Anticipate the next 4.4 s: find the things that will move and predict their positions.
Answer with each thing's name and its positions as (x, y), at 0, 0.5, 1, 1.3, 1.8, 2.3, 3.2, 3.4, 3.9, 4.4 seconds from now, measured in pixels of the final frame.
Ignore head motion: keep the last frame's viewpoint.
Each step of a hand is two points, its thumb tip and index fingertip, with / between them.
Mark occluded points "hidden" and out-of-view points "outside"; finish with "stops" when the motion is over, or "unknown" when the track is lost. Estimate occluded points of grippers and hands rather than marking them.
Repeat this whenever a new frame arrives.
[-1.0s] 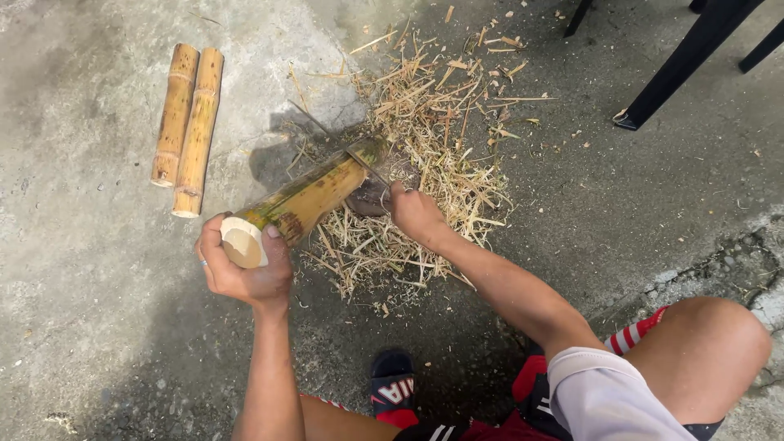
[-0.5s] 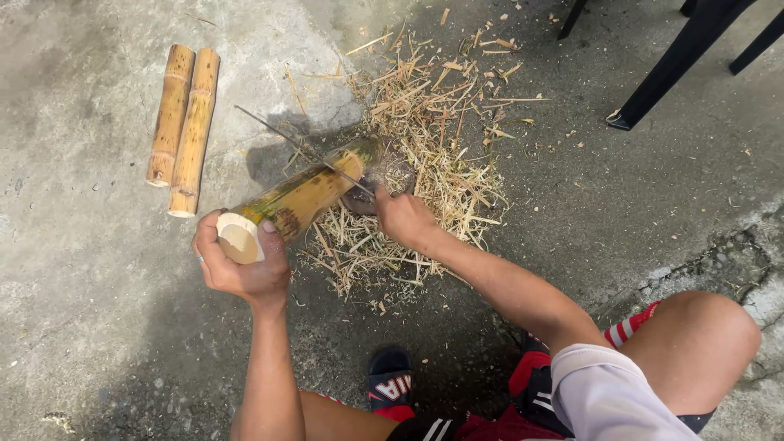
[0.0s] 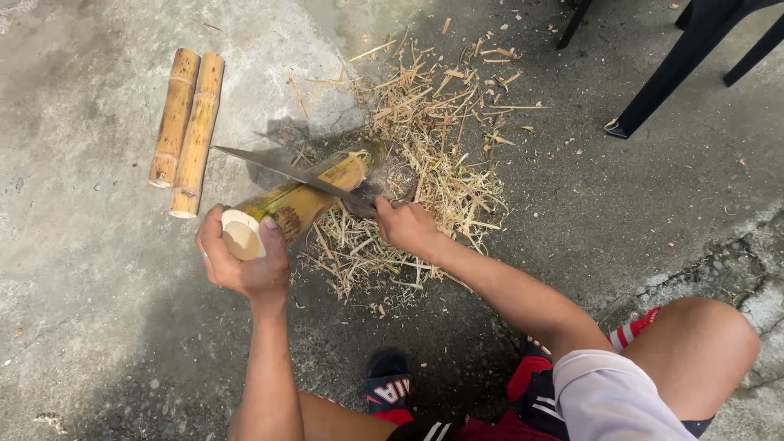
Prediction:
long-bladed machete: (306, 179) (356, 157) (275, 177) (310, 156) (304, 162) (266, 188) (324, 151) (313, 155) (301, 186) (358, 148)
right hand: (387, 207)/(387, 198) (411, 203)/(411, 196) (357, 225)/(362, 219) (363, 209)/(367, 213) (363, 209)/(370, 209) (362, 218)/(366, 220) (376, 203)/(382, 200) (380, 207)/(386, 204) (373, 208)/(379, 204) (403, 195)/(402, 193)

